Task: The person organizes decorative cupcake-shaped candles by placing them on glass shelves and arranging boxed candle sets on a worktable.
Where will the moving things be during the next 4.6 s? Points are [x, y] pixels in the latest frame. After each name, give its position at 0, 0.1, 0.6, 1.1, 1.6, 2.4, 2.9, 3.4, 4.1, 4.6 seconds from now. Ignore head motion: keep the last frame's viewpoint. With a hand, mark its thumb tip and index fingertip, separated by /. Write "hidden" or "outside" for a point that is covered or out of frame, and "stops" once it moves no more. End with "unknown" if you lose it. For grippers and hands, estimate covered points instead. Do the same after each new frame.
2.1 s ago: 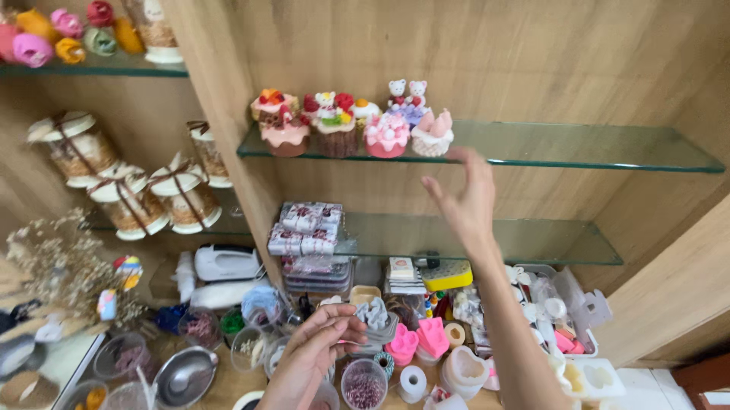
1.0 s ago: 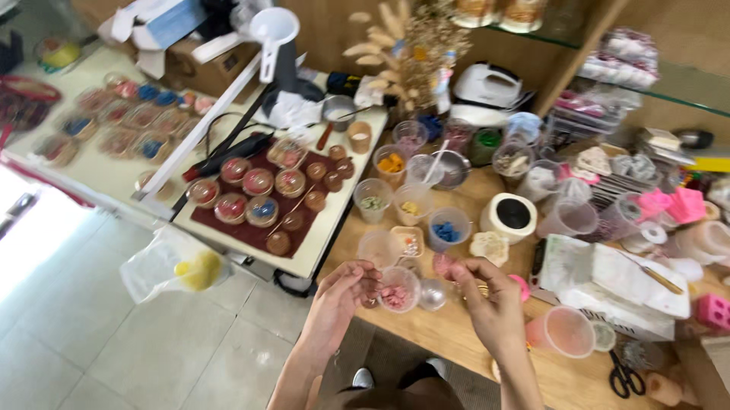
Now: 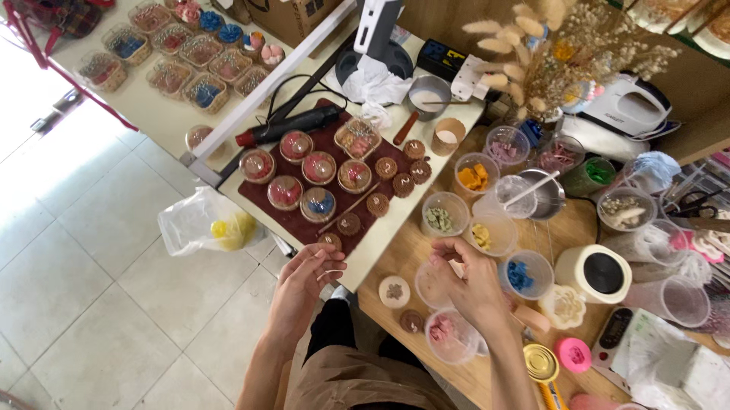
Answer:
twine-tied basket box with pink candle: [357, 138] [357, 138] [358, 138] [354, 112] [486, 249] outside outside outside stops
left hand: [320, 252]/[335, 249] [310, 237]/[324, 236] [249, 187]/[266, 188] [262, 167]/[278, 168] [442, 258]/[461, 226] outside outside outside [566, 312]/[569, 304] [330, 287]/[334, 275]
right hand: [436, 257]/[439, 244] [423, 241]/[426, 228] [360, 156]/[383, 124] [360, 146]/[397, 97] [452, 294]/[533, 219] outside outside outside [684, 344]/[663, 333] [500, 313]/[489, 307]

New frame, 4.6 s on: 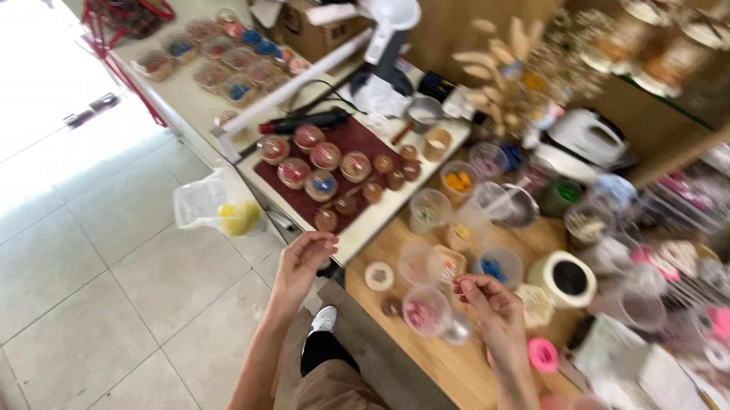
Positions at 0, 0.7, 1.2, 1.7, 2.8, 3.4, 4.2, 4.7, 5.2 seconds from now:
twine-tied basket box with blue candle: [237, 90] [237, 90] [252, 82] [246, 80] [702, 260] outside outside stops
left hand: [329, 248]/[333, 239] [263, 112]/[250, 92] [268, 121]/[255, 102] [257, 109]/[236, 84] [634, 284]/[660, 211] [694, 273]/[695, 245] [666, 262]/[666, 236] [431, 169]/[430, 144] [250, 96]/[226, 79]
right hand: [468, 284]/[460, 280] [347, 151]/[345, 149] [350, 150]/[349, 147] [373, 155]/[372, 154] [649, 300]/[714, 272] outside outside [515, 187]/[524, 172] [347, 121]/[344, 120]

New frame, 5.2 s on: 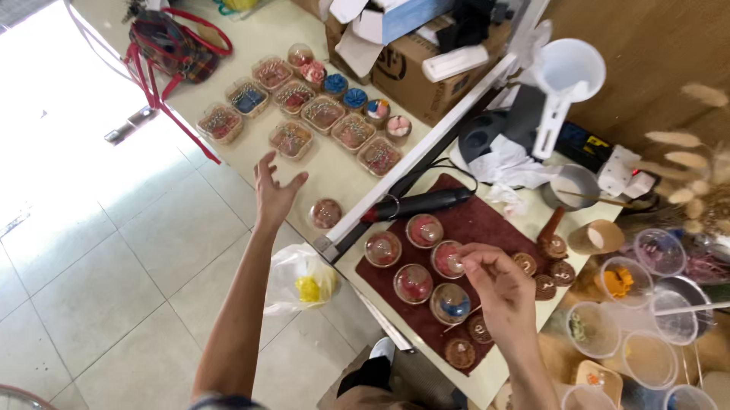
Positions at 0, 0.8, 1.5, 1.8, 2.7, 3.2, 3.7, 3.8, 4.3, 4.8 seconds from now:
twine-tied basket box with peach candle: [291, 139] [318, 162] outside outside outside outside outside outside hidden hidden
left hand: [305, 176]/[274, 154] [333, 185]/[284, 138] outside outside outside outside outside outside outside outside
right hand: [471, 263]/[463, 259] [495, 274]/[489, 263] outside outside outside outside outside outside outside [478, 394]/[465, 391]

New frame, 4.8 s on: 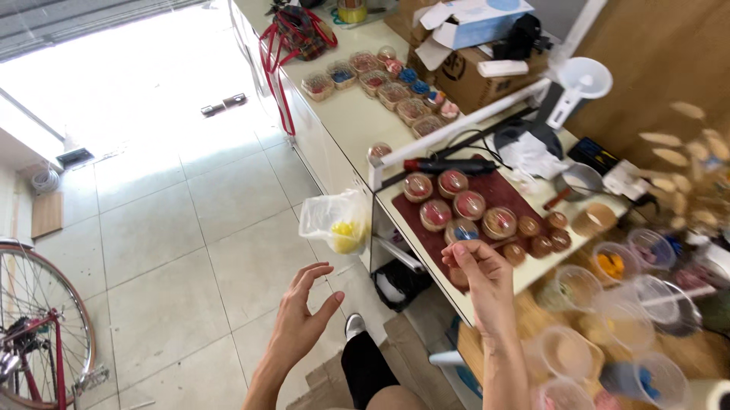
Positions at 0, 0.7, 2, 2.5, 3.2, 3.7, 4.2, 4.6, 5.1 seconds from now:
twine-tied basket box with red candle: [318, 85] [318, 85] [318, 85] [318, 85] [344, 100] [385, 227] outside outside outside
twine-tied basket box with blue candle: [341, 74] [341, 74] [371, 131] [382, 129] stops
basket box with pink candle and red-white twine: [364, 63] [364, 63] [364, 63] [345, 60] [320, 72] [347, 73] stops
left hand: [342, 292]/[333, 264] [311, 97]/[301, 74] [351, 136]/[386, 116] [334, 69]/[351, 38] [315, 94]/[317, 50] [345, 249]/[418, 202] outside/[632, 375] outside outside
right hand: [459, 247]/[449, 249] [392, 125]/[391, 124] [346, 132]/[354, 138] [328, 110]/[353, 106] [326, 115]/[359, 88] [340, 229]/[421, 215] outside outside outside

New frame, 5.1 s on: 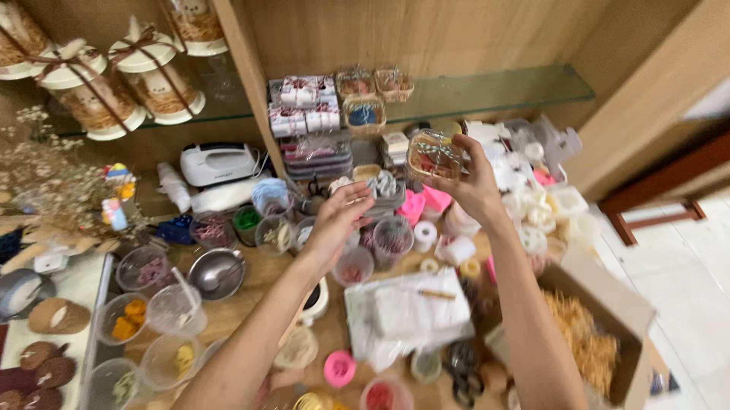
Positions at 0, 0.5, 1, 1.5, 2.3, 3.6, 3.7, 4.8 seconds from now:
twine-tied basket box with red candle: [436, 158] [411, 108] [422, 86] stops
left hand: [366, 202]/[365, 186] [382, 145]/[352, 143] [374, 163]/[354, 155] [242, 378]/[246, 341] outside outside outside outside
right hand: [428, 181]/[451, 136] [406, 130]/[416, 87] [426, 117]/[434, 100] [328, 260]/[331, 289] outside outside outside outside

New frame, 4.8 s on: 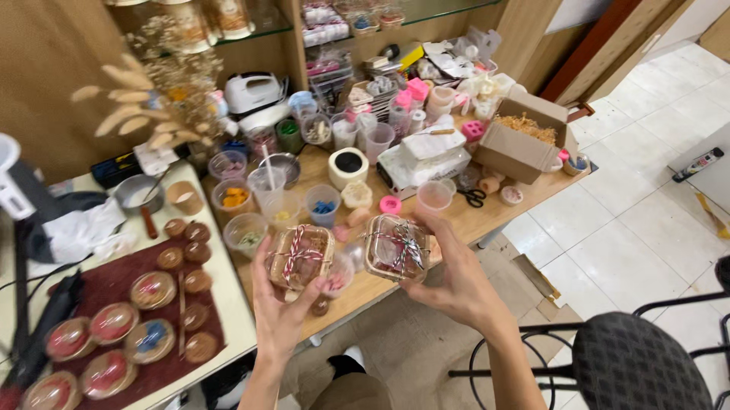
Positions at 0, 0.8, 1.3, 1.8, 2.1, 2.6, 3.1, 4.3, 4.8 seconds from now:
twine-tied basket box with blue candle: [363, 23] [363, 23] [363, 23] [363, 23] [363, 8] outside outside outside hidden
twine-tied basket box with red candle: [391, 18] [391, 18] [391, 18] [391, 18] outside outside outside outside hidden
basket box with pink candle and red-white twine: [301, 257] [380, 58] [340, 1] [335, 1] [335, 1] [335, 1] [335, 1] [335, 1] hidden
twine-tied basket box with dark red candle: [398, 247] [448, 49] outside outside outside outside outside outside hidden
left hand: [322, 282]/[267, 239] [399, 75]/[366, 50] [355, 10]/outside [358, 11]/outside [371, 43]/[333, 14] [372, 35]/[343, 13] outside [379, 106]/[349, 97] [329, 352]/[310, 357]
right hand: [409, 289]/[418, 217] [458, 79]/[452, 39] [389, 3]/outside [370, 11]/outside [376, 41]/[380, 6] [393, 20]/outside outside [386, 83]/[380, 90] [338, 255]/[337, 263]

